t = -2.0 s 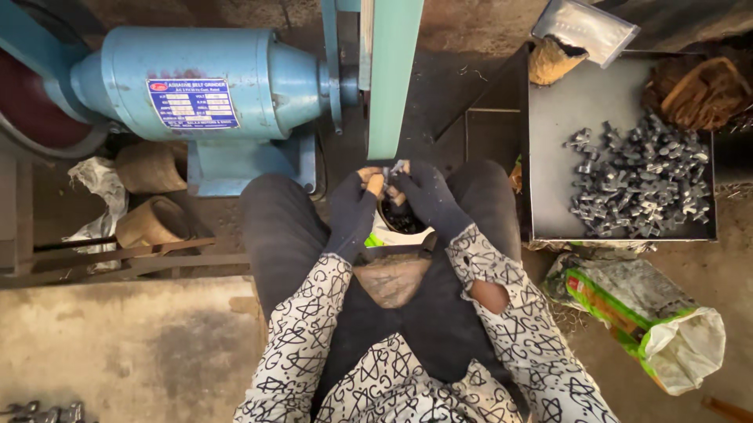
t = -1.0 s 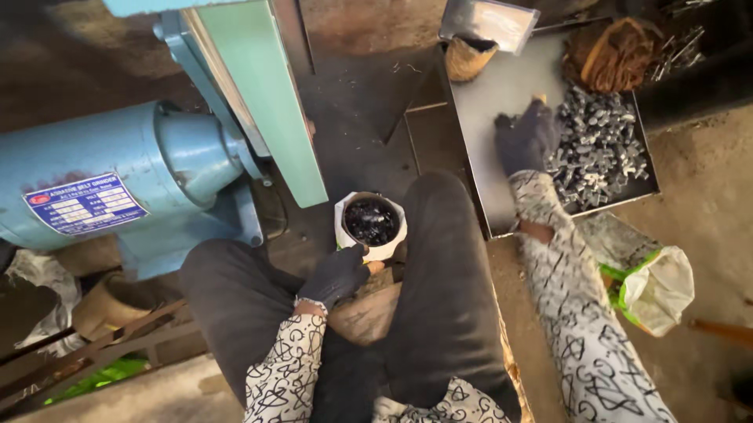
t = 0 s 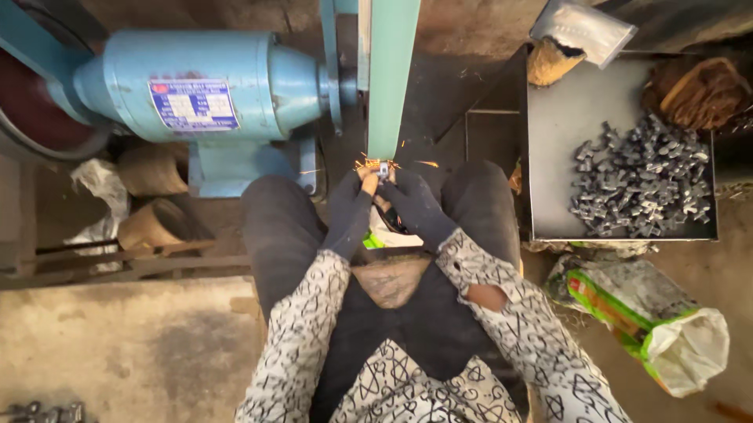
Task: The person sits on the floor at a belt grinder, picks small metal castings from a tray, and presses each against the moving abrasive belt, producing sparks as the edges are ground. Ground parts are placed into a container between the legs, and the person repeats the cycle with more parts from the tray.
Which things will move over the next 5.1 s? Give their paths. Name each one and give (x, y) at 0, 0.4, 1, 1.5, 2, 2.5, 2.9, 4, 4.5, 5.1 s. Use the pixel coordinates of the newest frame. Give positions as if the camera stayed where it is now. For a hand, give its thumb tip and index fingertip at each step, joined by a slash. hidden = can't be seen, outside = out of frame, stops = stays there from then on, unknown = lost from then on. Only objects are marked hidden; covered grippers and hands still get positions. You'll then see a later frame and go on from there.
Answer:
small metal casting: (384, 173) (384, 172) (390, 167) (388, 178) (386, 168) (401, 177) (395, 180) (611, 133) hidden hidden
small metal casting: hidden hidden hidden hidden hidden hidden hidden hidden (538, 149) (454, 167)
left hand: (372, 177)/(379, 171) (374, 178)/(381, 178) (383, 182)/(382, 190) (381, 182)/(386, 174) (376, 174)/(381, 171) (387, 179)/(392, 179) (380, 184)/(379, 172) (413, 253)/(411, 244) (409, 229)/(399, 216) (365, 167)/(376, 171)
right hand: (383, 187)/(380, 189) (384, 186)/(385, 193) (394, 179)/(391, 180) (394, 188)/(391, 187) (394, 175)/(391, 179) (411, 185)/(412, 177) (400, 182)/(395, 188) (562, 149)/(588, 138) (534, 151)/(541, 144) (390, 196)/(389, 186)

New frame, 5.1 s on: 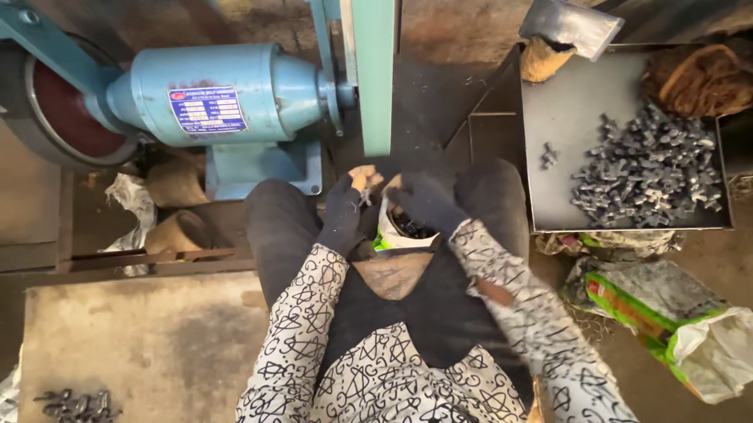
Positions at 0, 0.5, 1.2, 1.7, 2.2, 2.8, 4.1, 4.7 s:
small metal casting: (454, 165) (381, 184) (385, 176) (393, 167) (389, 174) (394, 171) (400, 166) hidden
left hand: (366, 166)/(378, 170) (372, 177)/(383, 176) (376, 179)/(381, 174) (383, 177)/(381, 181) (385, 179)/(390, 171) (384, 171)/(388, 172) (388, 174)/(392, 177) (416, 231)/(405, 226)
right hand: (391, 194)/(391, 184) (376, 197)/(377, 202) (385, 187)/(384, 185) (394, 175)/(393, 174) (392, 186)/(394, 178) (399, 174)/(398, 177) (403, 168)/(400, 172) (535, 145)/(566, 139)

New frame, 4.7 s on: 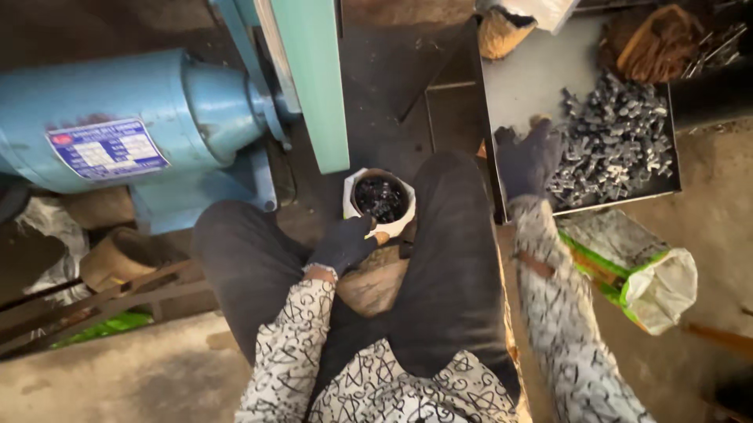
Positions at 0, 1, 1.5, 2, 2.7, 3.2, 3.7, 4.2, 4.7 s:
small metal casting: (506, 137) (342, 193) (341, 177) (352, 167) (344, 180) (362, 169) (358, 181) (350, 169) (368, 163)
left hand: (383, 232)/(370, 225) (330, 186)/(339, 180) (331, 182)/(337, 179) (339, 184)/(340, 182) (337, 183)/(343, 175) (347, 178)/(349, 179) (341, 190)/(341, 179) (337, 178)/(343, 174) (353, 187)/(351, 187)
right hand: (496, 127)/(527, 118) (339, 204)/(342, 211) (341, 190)/(345, 196) (355, 183)/(351, 180) (353, 189)/(343, 192) (368, 177)/(362, 175) (362, 196)/(358, 179) (353, 170)/(353, 174) (376, 171)/(376, 169)

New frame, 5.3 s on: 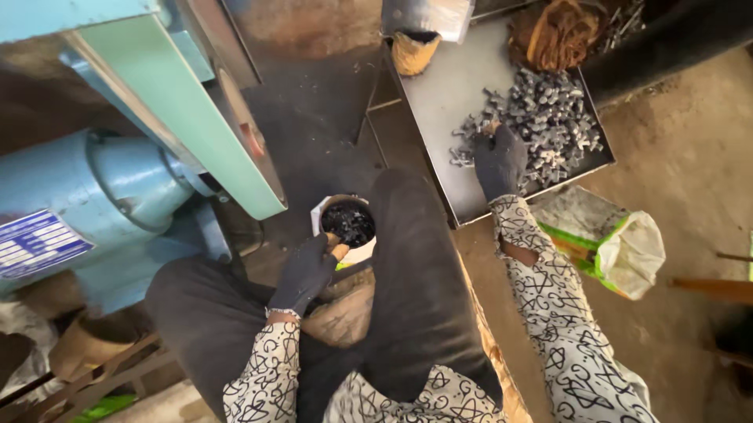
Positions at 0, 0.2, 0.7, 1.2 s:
small metal casting: hidden hidden (474, 132) (282, 258)
left hand: (342, 249)/(335, 242) (330, 246)/(324, 239) (322, 233)/(326, 230) (270, 228)/(284, 218)
right hand: (477, 135)/(485, 133) (454, 123)/(458, 118) (451, 131)/(479, 111) (295, 268)/(284, 257)

